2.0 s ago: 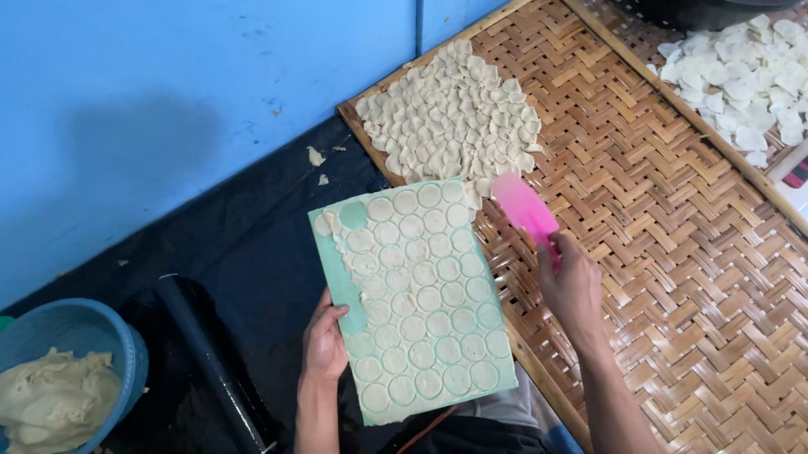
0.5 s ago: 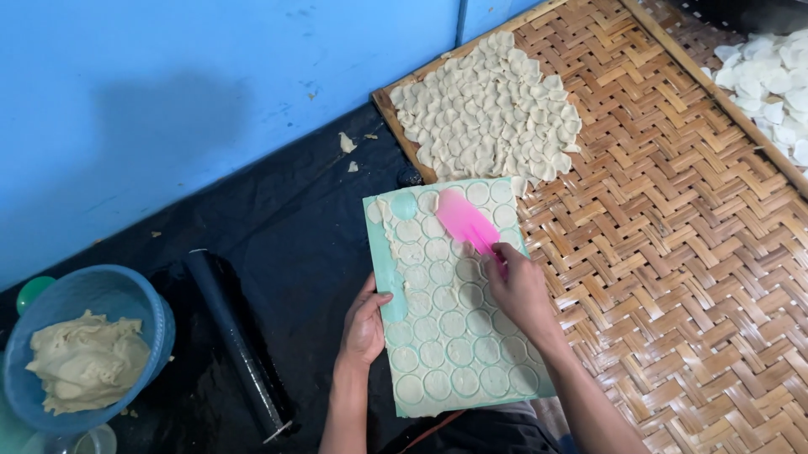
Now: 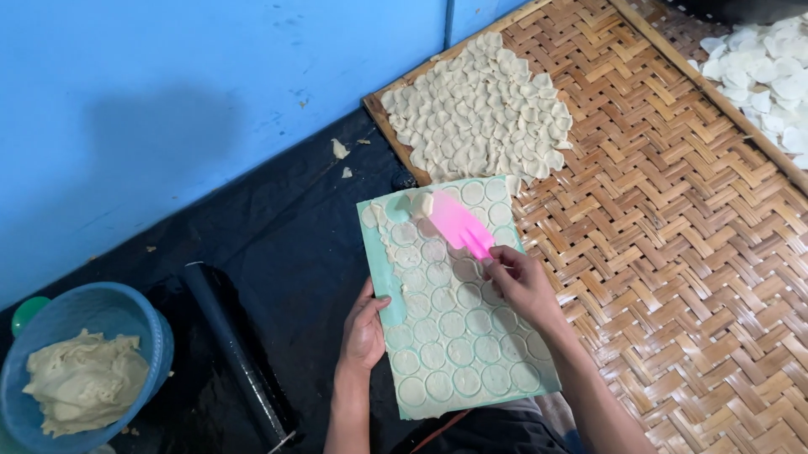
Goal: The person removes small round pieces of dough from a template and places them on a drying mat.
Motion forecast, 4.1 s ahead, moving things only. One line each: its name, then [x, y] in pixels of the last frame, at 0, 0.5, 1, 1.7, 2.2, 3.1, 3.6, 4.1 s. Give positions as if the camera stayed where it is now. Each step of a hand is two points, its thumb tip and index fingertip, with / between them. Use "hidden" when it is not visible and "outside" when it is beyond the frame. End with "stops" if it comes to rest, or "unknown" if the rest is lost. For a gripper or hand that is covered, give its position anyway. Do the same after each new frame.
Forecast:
pink spatula: [463, 230] [566, 216] [583, 209] [507, 229] [501, 229] [498, 224] [580, 207] [598, 209]
small round dough piece: [427, 203] [530, 183] stops
small round dough piece: [457, 211] [457, 211] [457, 211] [457, 211] [457, 211] [457, 200] [554, 176] [554, 178]
right hand: [487, 262]/[482, 267] [575, 244]/[578, 241] [592, 238]/[600, 237] [519, 260]/[527, 255] [515, 259]/[523, 256] [518, 260]/[512, 264] [588, 235]/[587, 240] [603, 237]/[614, 236]

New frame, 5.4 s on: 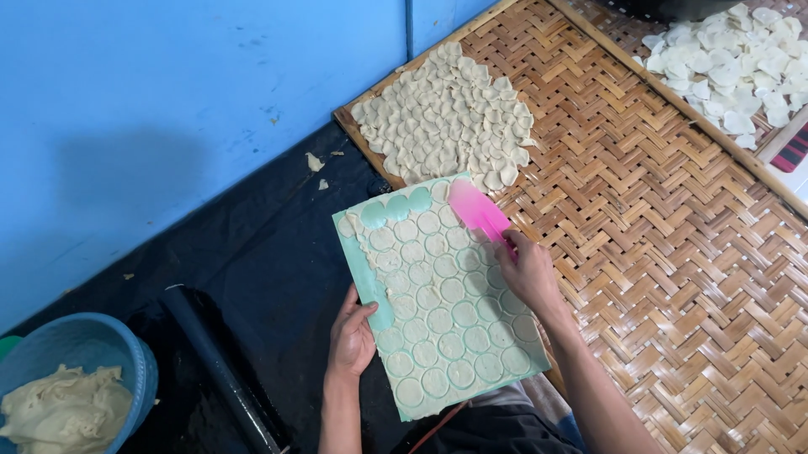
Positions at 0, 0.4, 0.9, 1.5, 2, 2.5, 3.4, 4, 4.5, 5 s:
pink spatula: [484, 216] [477, 216] [554, 195] [558, 201] [513, 213] [507, 213] [499, 212] [501, 210] [516, 197] [569, 182]
small round dough piece: [442, 192] [437, 194] [523, 162] [521, 174] [521, 174] [521, 174] [521, 174] [521, 174] hidden hidden
small round dough piece: [463, 189] [463, 189] [463, 189] [463, 189] [463, 189] [463, 189] [460, 186] [463, 184] [492, 167] [540, 151]
right hand: [500, 246]/[503, 235] [495, 246]/[494, 252] [561, 224]/[559, 228] [568, 228]/[571, 229] [526, 242]/[531, 237] [520, 239]/[524, 238] [512, 240]/[515, 235] [519, 238]/[510, 243] [535, 231]/[523, 229] [578, 209]/[572, 213]

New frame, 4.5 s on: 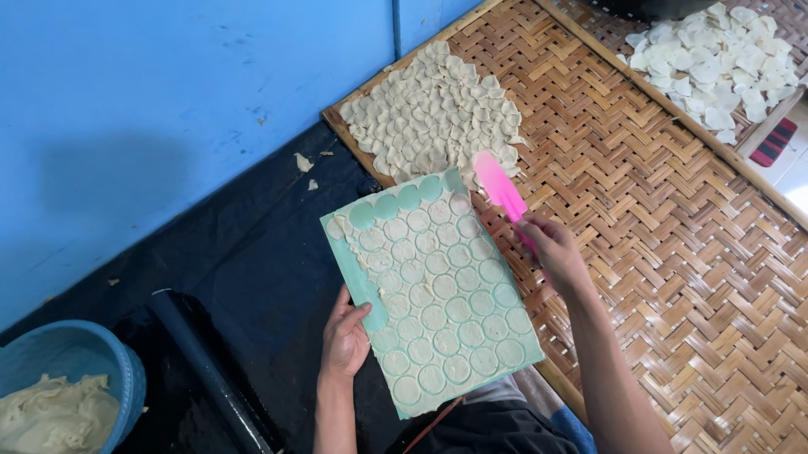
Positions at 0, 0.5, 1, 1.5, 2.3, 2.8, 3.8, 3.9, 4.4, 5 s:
pink spatula: [504, 193] [555, 177] [553, 193] [507, 202] [507, 224] [504, 224] [494, 218] [497, 212] [547, 170] [554, 170]
small round dough piece: [480, 163] [526, 146] [517, 165] [517, 165] [517, 165] [517, 165] [517, 165] [517, 165] hidden hidden
small round dough piece: [461, 203] [461, 203] [461, 203] [461, 203] [461, 203] [461, 203] [458, 190] [464, 185] [519, 146] [515, 150]
right hand: [523, 226]/[511, 225] [564, 204]/[559, 208] [562, 219]/[562, 222] [524, 234]/[525, 229] [523, 250]/[529, 246] [518, 247]/[521, 249] [512, 246]/[502, 251] [516, 244]/[507, 244] [554, 195]/[554, 199] [561, 194]/[573, 192]

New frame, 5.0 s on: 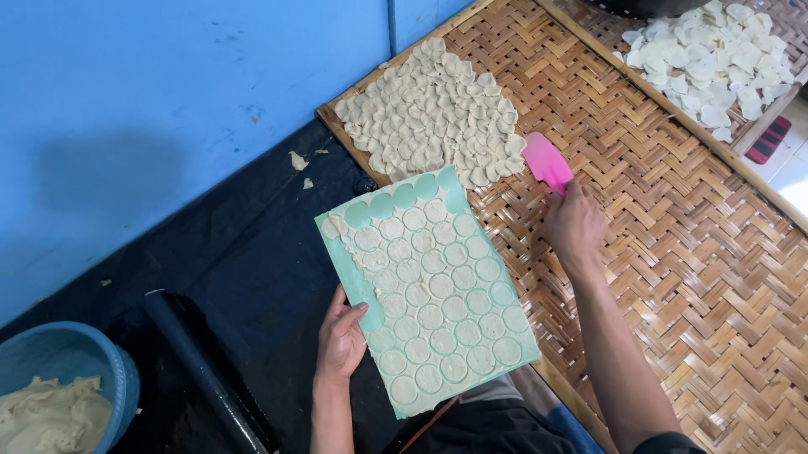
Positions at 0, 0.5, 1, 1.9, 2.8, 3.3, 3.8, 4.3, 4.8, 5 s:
pink spatula: [550, 166] [486, 219] [483, 232] [482, 214] [483, 215] [479, 224] [471, 229] [543, 186] [554, 179] [560, 176]
small round dough piece: [436, 211] [436, 211] [436, 211] [436, 211] [436, 211] [436, 211] [430, 213] [512, 157] [522, 154] [522, 158]
right hand: [558, 191]/[570, 189] [507, 247]/[511, 237] [503, 255]/[511, 248] [503, 241]/[509, 231] [505, 244]/[511, 237] [501, 250]/[505, 245] [498, 253]/[492, 254] [555, 216]/[555, 212] [562, 203]/[563, 208] [572, 202]/[578, 196]

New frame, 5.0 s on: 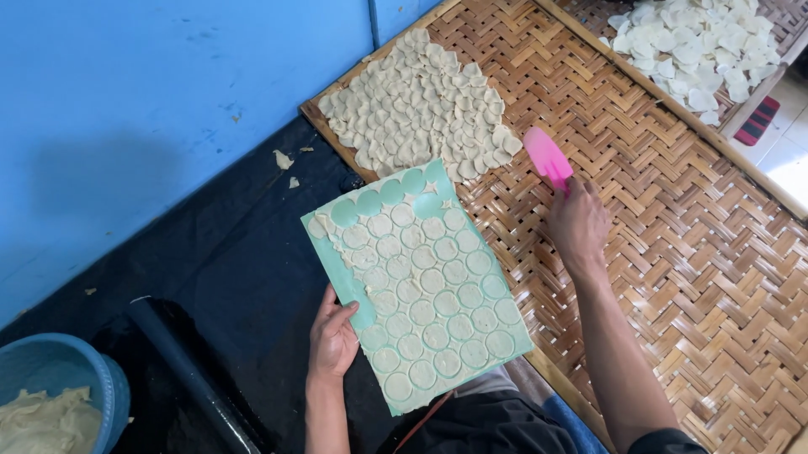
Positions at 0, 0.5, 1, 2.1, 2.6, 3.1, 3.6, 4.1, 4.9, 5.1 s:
pink spatula: [550, 163] [455, 219] [448, 221] [494, 185] [523, 137] [529, 137] [525, 143] [437, 224] [437, 227] [431, 230]
small round dough piece: [403, 214] [403, 214] [403, 214] [455, 167] [495, 126] [495, 124] hidden hidden hidden hidden
right hand: [563, 189]/[569, 183] [476, 244]/[481, 236] [478, 245]/[475, 233] [516, 217]/[507, 219] [535, 157]/[536, 166] [543, 158]/[547, 162] [536, 163]/[542, 165] [463, 242]/[467, 236] [455, 248]/[467, 249] [457, 251]/[466, 249]

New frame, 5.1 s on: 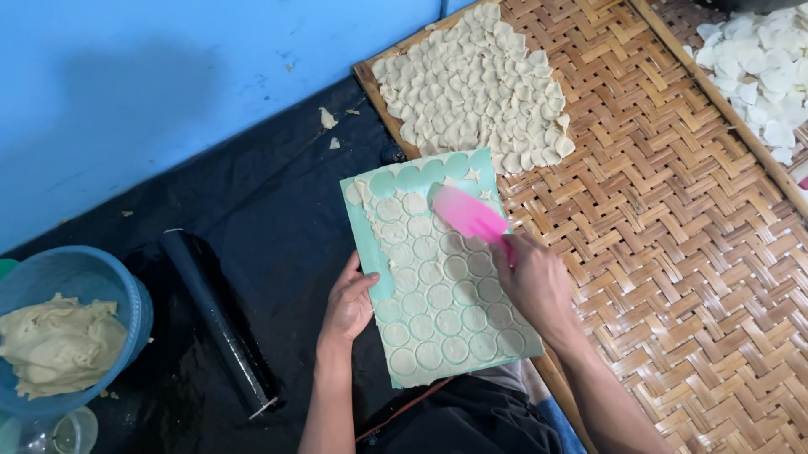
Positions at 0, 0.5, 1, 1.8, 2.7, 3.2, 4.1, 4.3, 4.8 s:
green template board with dough sheet: [442, 267] [445, 269] [444, 269] [450, 218] [455, 212] [456, 216] [452, 219] [452, 214] [448, 212]
pink spatula: [473, 218] [466, 212] [455, 222] [567, 52] [555, 11] [557, 17] [480, 167] [485, 163] [489, 178]
small round dough piece: [414, 203] [414, 203] [415, 208] [542, 15] outside outside stops
left hand: [376, 275]/[379, 242] [378, 275]/[382, 244] [379, 276]/[381, 243] [386, 217]/[388, 184] [388, 203]/[392, 175] [390, 208]/[394, 176] [388, 206]/[393, 174] stops
right hand: [496, 245]/[505, 245] [485, 240]/[491, 236] [482, 246]/[478, 250] [573, 76]/[581, 83] [558, 32]/[560, 40] [568, 40]/[567, 28] [504, 197]/[509, 187] [508, 195]/[513, 186] [507, 205]/[513, 199]

